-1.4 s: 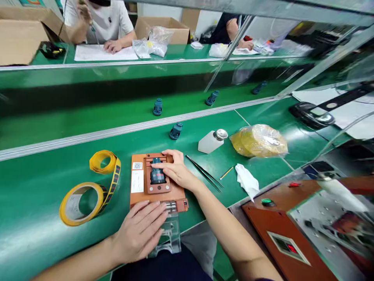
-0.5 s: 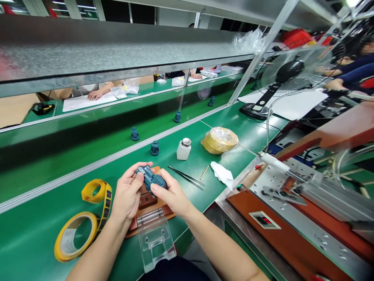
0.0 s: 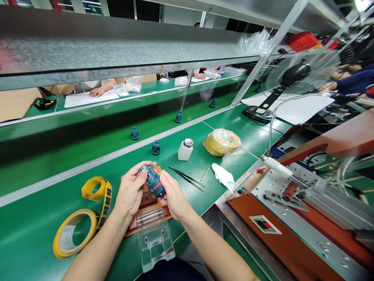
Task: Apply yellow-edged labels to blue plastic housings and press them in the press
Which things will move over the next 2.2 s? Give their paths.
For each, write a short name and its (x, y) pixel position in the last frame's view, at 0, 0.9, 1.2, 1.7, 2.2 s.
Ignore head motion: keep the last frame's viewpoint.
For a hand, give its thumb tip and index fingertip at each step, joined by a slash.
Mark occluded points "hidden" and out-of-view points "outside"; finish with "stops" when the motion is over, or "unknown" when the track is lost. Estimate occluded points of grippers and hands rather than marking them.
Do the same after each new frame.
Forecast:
blue plastic housing: (153, 180) (146, 186) (147, 184) (159, 179) (166, 179)
left hand: (148, 169)/(150, 163) (145, 169)/(143, 176) (146, 168)/(144, 173) (160, 180)/(155, 161) (170, 185)/(164, 165)
right hand: (159, 172)/(159, 183) (145, 198)/(144, 186) (149, 198)/(150, 181) (158, 194)/(163, 172) (174, 191)/(173, 173)

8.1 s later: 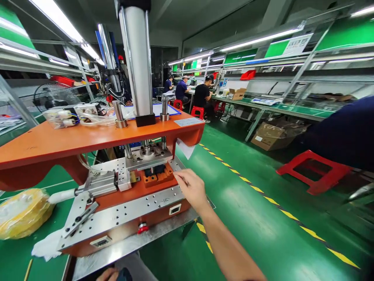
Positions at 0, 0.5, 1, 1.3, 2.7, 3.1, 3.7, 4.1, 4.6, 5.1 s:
blue plastic housing: hidden (136, 213) (158, 169) (155, 171) hidden hidden hidden hidden hidden hidden
blue plastic housing: (155, 169) (154, 169) (215, 184) (206, 183) hidden hidden hidden hidden hidden hidden
right hand: (175, 176)/(171, 175) (157, 171)/(154, 165) (212, 192)/(217, 181) (208, 185)/(203, 183) unknown

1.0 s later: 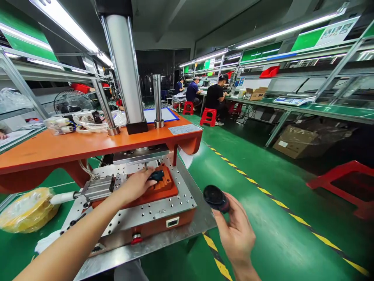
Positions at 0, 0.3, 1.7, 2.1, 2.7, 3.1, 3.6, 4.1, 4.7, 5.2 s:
blue plastic housing: (216, 198) (209, 195) hidden hidden hidden hidden hidden hidden hidden hidden
left hand: (154, 179)/(156, 169) (139, 186)/(131, 169) unknown
right hand: (213, 207)/(220, 195) (210, 197)/(206, 194) unknown

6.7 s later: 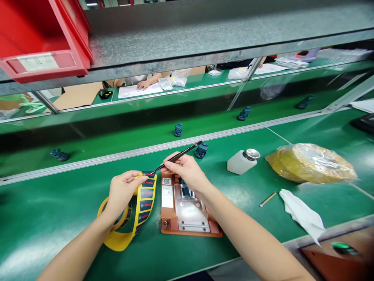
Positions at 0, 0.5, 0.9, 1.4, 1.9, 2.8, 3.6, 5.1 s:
black tweezers: (176, 157) (205, 158) (215, 172) (215, 171) (215, 171) (212, 172) (251, 175) (242, 197)
clear hinged jig lid: (191, 205) (191, 205) (191, 205) (191, 205) (191, 205) (191, 205) (192, 205) (194, 248)
left hand: (147, 176)/(144, 176) (156, 167)/(147, 165) (179, 213)/(180, 198) (191, 236)/(198, 219) (190, 234)/(198, 219) (192, 228)/(198, 210) (196, 230)/(188, 185) (186, 235)/(191, 216)
right hand: (164, 163)/(166, 162) (192, 166)/(193, 166) (205, 177)/(204, 179) (203, 178)/(203, 180) (202, 178)/(203, 180) (201, 179)/(201, 180) (226, 177)/(226, 177) (194, 194)/(183, 190)

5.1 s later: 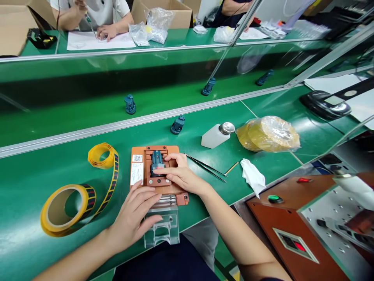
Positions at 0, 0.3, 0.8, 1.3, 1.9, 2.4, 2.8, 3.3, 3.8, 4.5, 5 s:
blue plastic housing: (157, 163) (157, 165) (170, 166) (185, 178) (170, 186) (170, 176) (189, 172) (201, 174) (198, 181) (246, 190) (290, 206)
blue plastic housing: (130, 104) (130, 104) (130, 104) (130, 104) (130, 104) (130, 104) (130, 104) (130, 104) (130, 104) (105, 107) (165, 116)
left hand: (156, 213)/(161, 196) (155, 215)/(159, 195) (164, 150)/(162, 138) (173, 159)/(174, 146) (175, 154)/(167, 161) (171, 152)/(165, 159) (177, 152)/(177, 142) (186, 164)/(180, 141) (199, 178)/(184, 146) (117, 98)/(113, 95) (169, 125)/(169, 115)
right hand: (165, 173)/(154, 170) (160, 164)/(160, 155) (163, 185)/(170, 160) (189, 171)/(184, 178) (181, 174)/(165, 184) (166, 187)/(164, 168) (176, 188)/(188, 161) (189, 183)/(204, 163) (192, 190)/(201, 176) (236, 199)/(234, 178) (257, 217)/(265, 195)

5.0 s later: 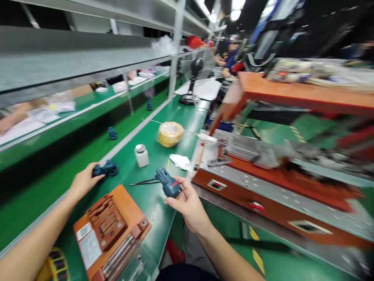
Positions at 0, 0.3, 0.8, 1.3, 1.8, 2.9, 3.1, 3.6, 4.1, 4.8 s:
blue plastic housing: (168, 183) (198, 186) (252, 207) (294, 220) (287, 204) (311, 212) (318, 214) (335, 219) (333, 217) (326, 198)
right hand: (166, 201)/(172, 181) (194, 206)/(200, 186) (259, 238)/(250, 204) (308, 251)/(290, 216) (279, 219)/(306, 203) (303, 231)/(333, 215) (365, 243)/outside outside outside (325, 182)/(328, 172)

